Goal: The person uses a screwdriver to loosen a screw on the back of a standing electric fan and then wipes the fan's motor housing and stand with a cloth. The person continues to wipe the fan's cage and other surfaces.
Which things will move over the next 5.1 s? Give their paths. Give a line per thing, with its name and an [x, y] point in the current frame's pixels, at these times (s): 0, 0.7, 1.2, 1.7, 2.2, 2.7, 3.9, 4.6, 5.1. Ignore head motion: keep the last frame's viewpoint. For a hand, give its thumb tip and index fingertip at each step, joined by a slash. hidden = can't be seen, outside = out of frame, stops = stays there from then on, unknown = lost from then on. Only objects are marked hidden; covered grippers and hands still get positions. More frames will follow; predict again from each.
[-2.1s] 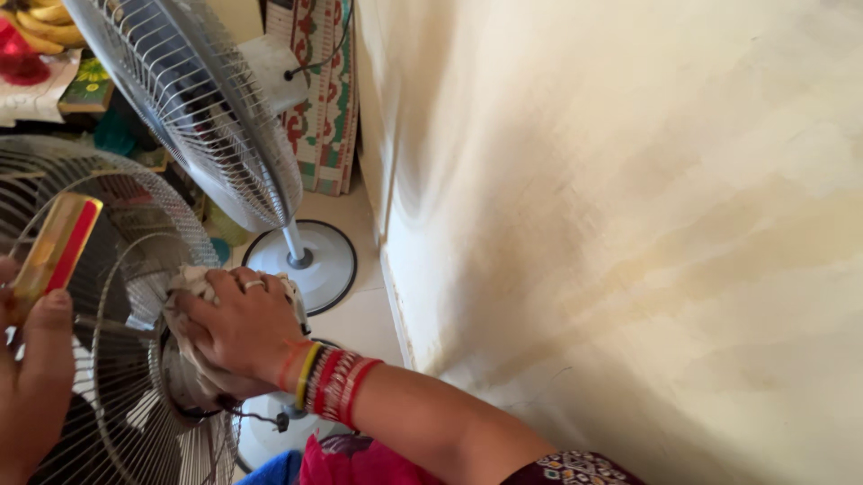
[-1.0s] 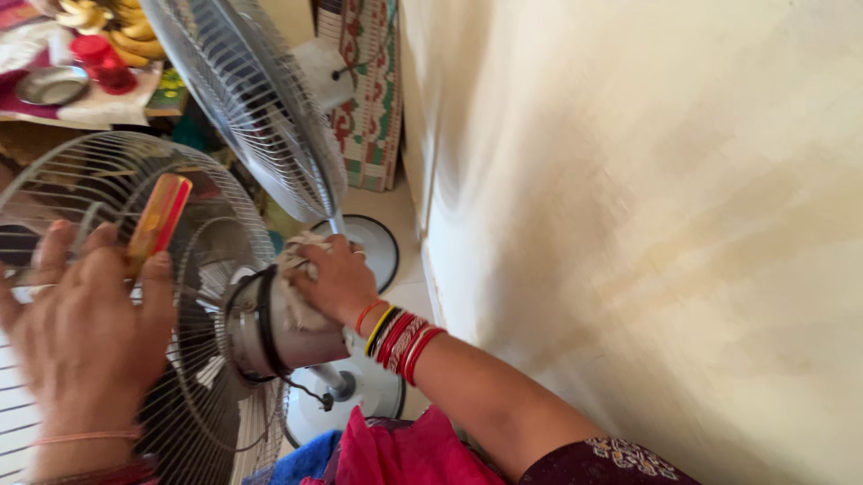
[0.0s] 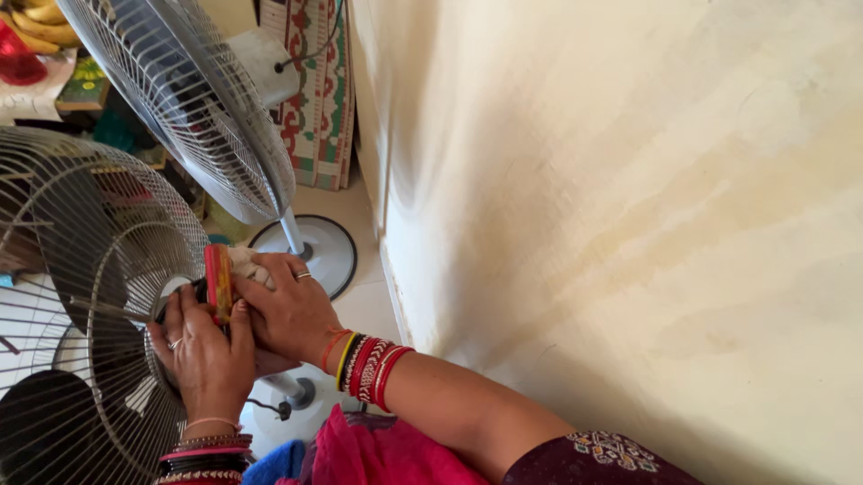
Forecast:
red and yellow screwdriver: [218, 290] [230, 290] [233, 289] [221, 288] [217, 289] [219, 270] [233, 253] [96, 209] outside
beige cleaning cloth: [249, 269] [255, 258] [258, 269] [256, 268] [249, 266] [255, 261] [275, 290] [226, 263] outside
pedestal fan without front grille: [135, 330] [135, 324] [137, 327] [134, 328] [131, 325] [134, 301] [137, 288] [135, 367] [104, 357]
left hand: [243, 306]/[193, 292] [247, 309]/[225, 308] [249, 307]/[227, 309] [240, 310]/[214, 307] [236, 308]/[208, 306] [231, 291]/[202, 299] [243, 275]/[217, 265] [97, 253]/[94, 201] outside
right hand: [241, 307]/[233, 275] [247, 301]/[247, 264] [246, 276]/[248, 253] [235, 281]/[237, 259] [238, 302]/[231, 272] [234, 285]/[239, 273] [266, 283]/[306, 274] [201, 277]/[235, 242] outside

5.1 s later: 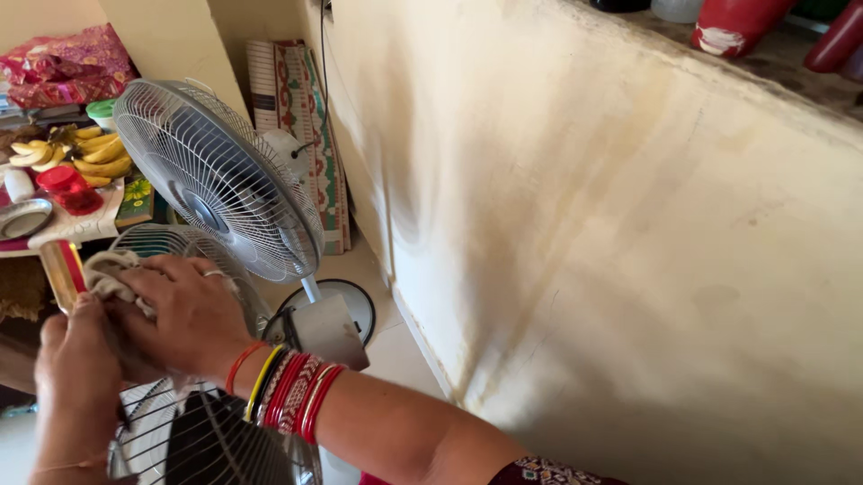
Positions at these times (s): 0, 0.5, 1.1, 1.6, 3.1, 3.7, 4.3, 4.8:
red and yellow screwdriver: [67, 280] [100, 256] [106, 237] [106, 238] [104, 254] [103, 261] [89, 257] [92, 195]
beige cleaning cloth: [119, 290] [160, 280] [177, 315] [171, 315] [167, 325] [157, 324] [129, 257] [160, 271]
pedestal fan without front grille: [222, 397] [221, 390] [214, 405] [213, 398] [215, 402] [217, 405] [203, 370] [195, 371]
left hand: [95, 302]/[96, 304] [115, 270]/[127, 285] [122, 245]/[144, 250] [125, 252]/[150, 258] [119, 267]/[140, 274] [118, 273]/[140, 284] [100, 285]/[118, 270] [90, 230]/[122, 232]
right hand: [113, 314]/[122, 275] [162, 310]/[174, 276] [184, 349]/[199, 308] [173, 335]/[189, 298] [175, 340]/[166, 303] [161, 337]/[159, 301] [126, 263]/[134, 239] [156, 261]/[172, 243]

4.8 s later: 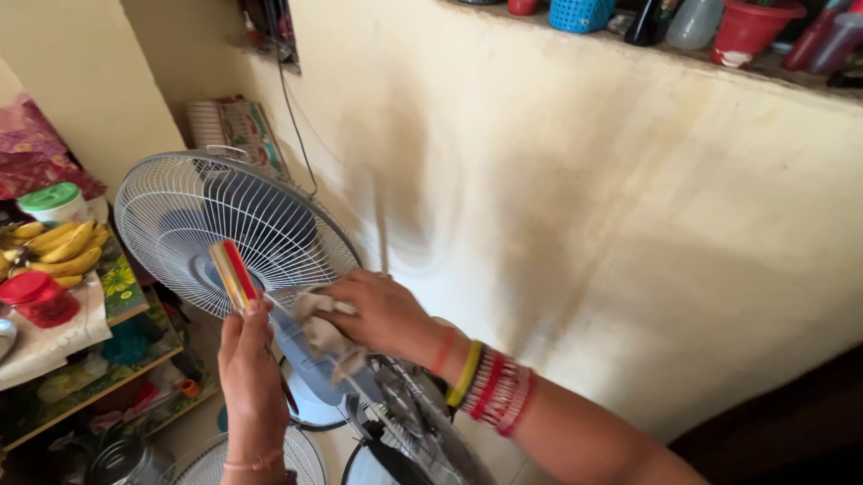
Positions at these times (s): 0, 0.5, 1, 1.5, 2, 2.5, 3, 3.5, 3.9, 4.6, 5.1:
red and yellow screwdriver: [239, 280] [203, 308] [263, 321] [284, 299] [281, 295] [291, 292] [287, 291] [275, 288] [256, 296] [244, 342] [248, 332]
beige cleaning cloth: [326, 330] [390, 371] [374, 371] [348, 292] [370, 309] [327, 284] [343, 319] [374, 331] [370, 329] [388, 351] [360, 306]
pedestal fan without front grille: [378, 411] [395, 435] [413, 453] [392, 417] [369, 414] [376, 410] [380, 420] [389, 427] [409, 416] [431, 431] [436, 441]
left hand: [248, 312]/[267, 308] [241, 312]/[230, 311] [293, 320]/[271, 306] [305, 300]/[286, 284] [297, 297]/[288, 285] [301, 301]/[294, 284] [306, 295]/[293, 279] [300, 290]/[278, 286] [281, 299]/[261, 300] [275, 338]/[249, 343] [281, 338]/[268, 320]
right hand: [325, 321]/[324, 303] [395, 372]/[395, 352] [362, 366]/[363, 318] [333, 278]/[350, 271] [376, 315]/[373, 283] [333, 286]/[339, 266] [347, 333]/[362, 299] [406, 394]/[402, 316] [421, 367]/[397, 312] [446, 372]/[416, 332] [378, 299]/[397, 267]

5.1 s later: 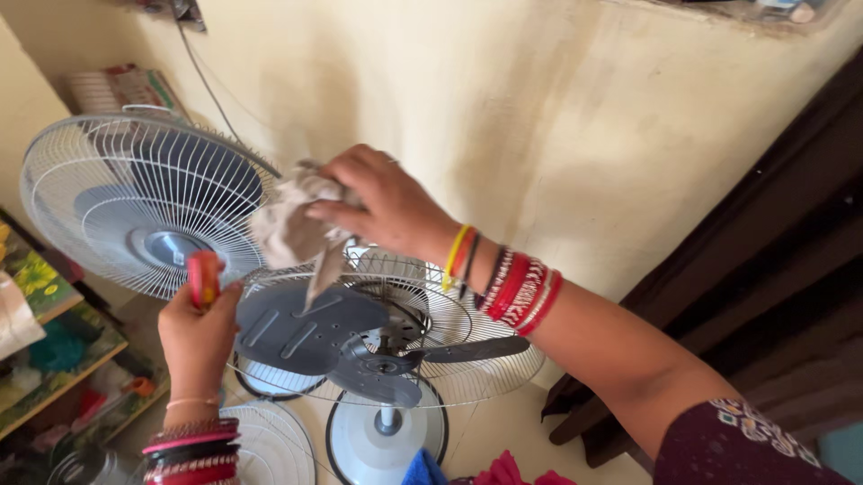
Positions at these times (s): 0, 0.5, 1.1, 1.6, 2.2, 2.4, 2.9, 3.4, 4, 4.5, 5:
red and yellow screwdriver: [204, 283] [81, 264] [139, 310] [221, 286] [278, 283] [279, 282] [274, 291] [233, 368] [215, 299] [221, 316] [217, 369]
beige cleaning cloth: [299, 226] [146, 318] [167, 350] [246, 348] [308, 333] [311, 336] [325, 331] [280, 386] [261, 344] [263, 364] [236, 436]
pedestal fan without front grille: [391, 337] [350, 351] [362, 340] [365, 325] [346, 294] [354, 302] [374, 304] [370, 303] [367, 292] [366, 301] [357, 318]
left hand: [236, 282]/[221, 273] [161, 247]/[190, 220] [196, 305]/[210, 284] [245, 301]/[258, 279] [278, 296]/[282, 256] [278, 295]/[283, 258] [279, 313]/[277, 263] [259, 372]/[255, 353] [226, 311]/[215, 278] [227, 331]/[223, 322] [213, 388]/[217, 368]
right hand: [312, 215]/[326, 190] [258, 215]/[262, 207] [330, 252]/[360, 267] [335, 282]/[337, 293] [288, 239]/[314, 277] [300, 274]/[325, 260] [311, 258]/[325, 249] [267, 389]/[260, 355] [242, 281]/[264, 264] [261, 286]/[269, 284] [235, 345]/[248, 327]

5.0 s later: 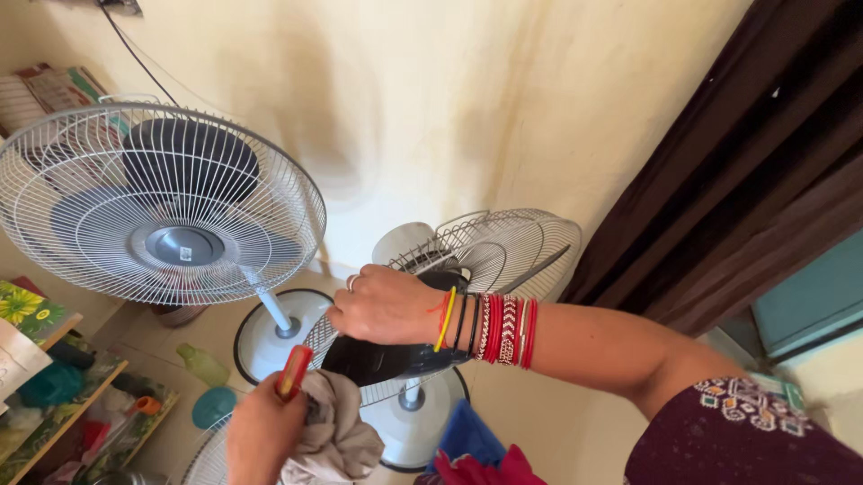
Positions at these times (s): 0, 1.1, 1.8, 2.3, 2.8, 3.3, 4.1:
red and yellow screwdriver: [293, 375] [433, 253] [410, 235] [379, 251] hidden hidden hidden
beige cleaning cloth: [334, 428] [423, 329] [420, 315] [403, 321] [356, 400] [402, 380] [561, 419]
pedestal fan without front grille: [438, 283] [450, 301] [427, 283] [460, 248] [428, 253] [441, 247] [508, 242]
left hand: [298, 392]/[289, 375] [430, 272]/[424, 254] [410, 253]/[397, 242] [399, 264]/[379, 249] [349, 313]/[332, 331] [370, 319]/[352, 328] [553, 338]/[514, 333]
right hand: [343, 334]/[349, 315] [516, 204]/[548, 223] [457, 169]/[456, 176] [368, 199]/[377, 168] [310, 287]/[345, 296] [347, 289]/[375, 291] [498, 313]/[518, 305]

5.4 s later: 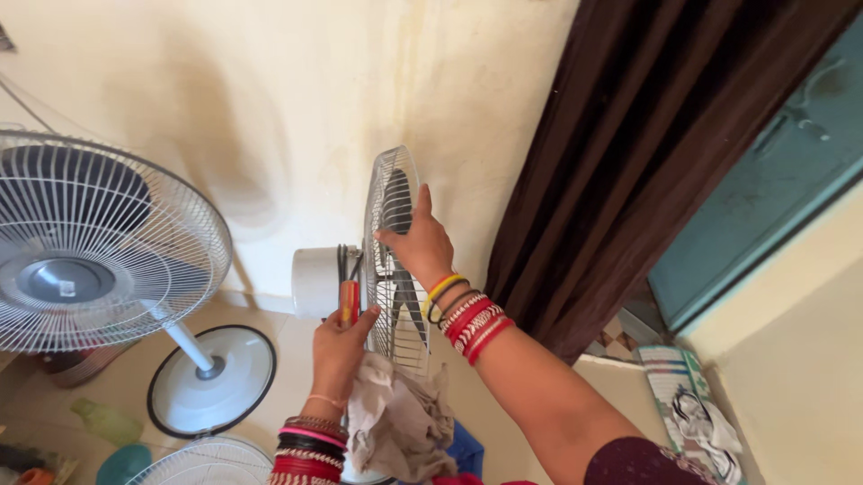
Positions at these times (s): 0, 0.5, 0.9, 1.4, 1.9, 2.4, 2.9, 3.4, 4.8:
red and yellow screwdriver: [349, 304] [389, 299] [443, 277] [392, 282] [329, 300] [304, 321] [285, 304] [291, 346] [310, 348]
beige cleaning cloth: [398, 420] [426, 401] [476, 359] [451, 366] [388, 326] [379, 325] [330, 328] [327, 297] [335, 266]
pedestal fan without front grille: [380, 276] [381, 268] [396, 257] stops
left hand: [376, 311]/[363, 317] [408, 297]/[395, 303] [463, 273]/[449, 272] [412, 281]/[411, 282] [330, 285]/[340, 280] [329, 320]/[336, 311] [304, 314]/[322, 299] [300, 323]/[299, 321] [284, 329]/[301, 323]
right hand: [376, 238]/[431, 185] [383, 231]/[426, 175] [428, 215]/[442, 159] [429, 202]/[454, 149] [423, 294]/[398, 307] [362, 279]/[353, 298] [316, 316]/[316, 286] [331, 292]/[321, 263] [334, 308]/[324, 266]

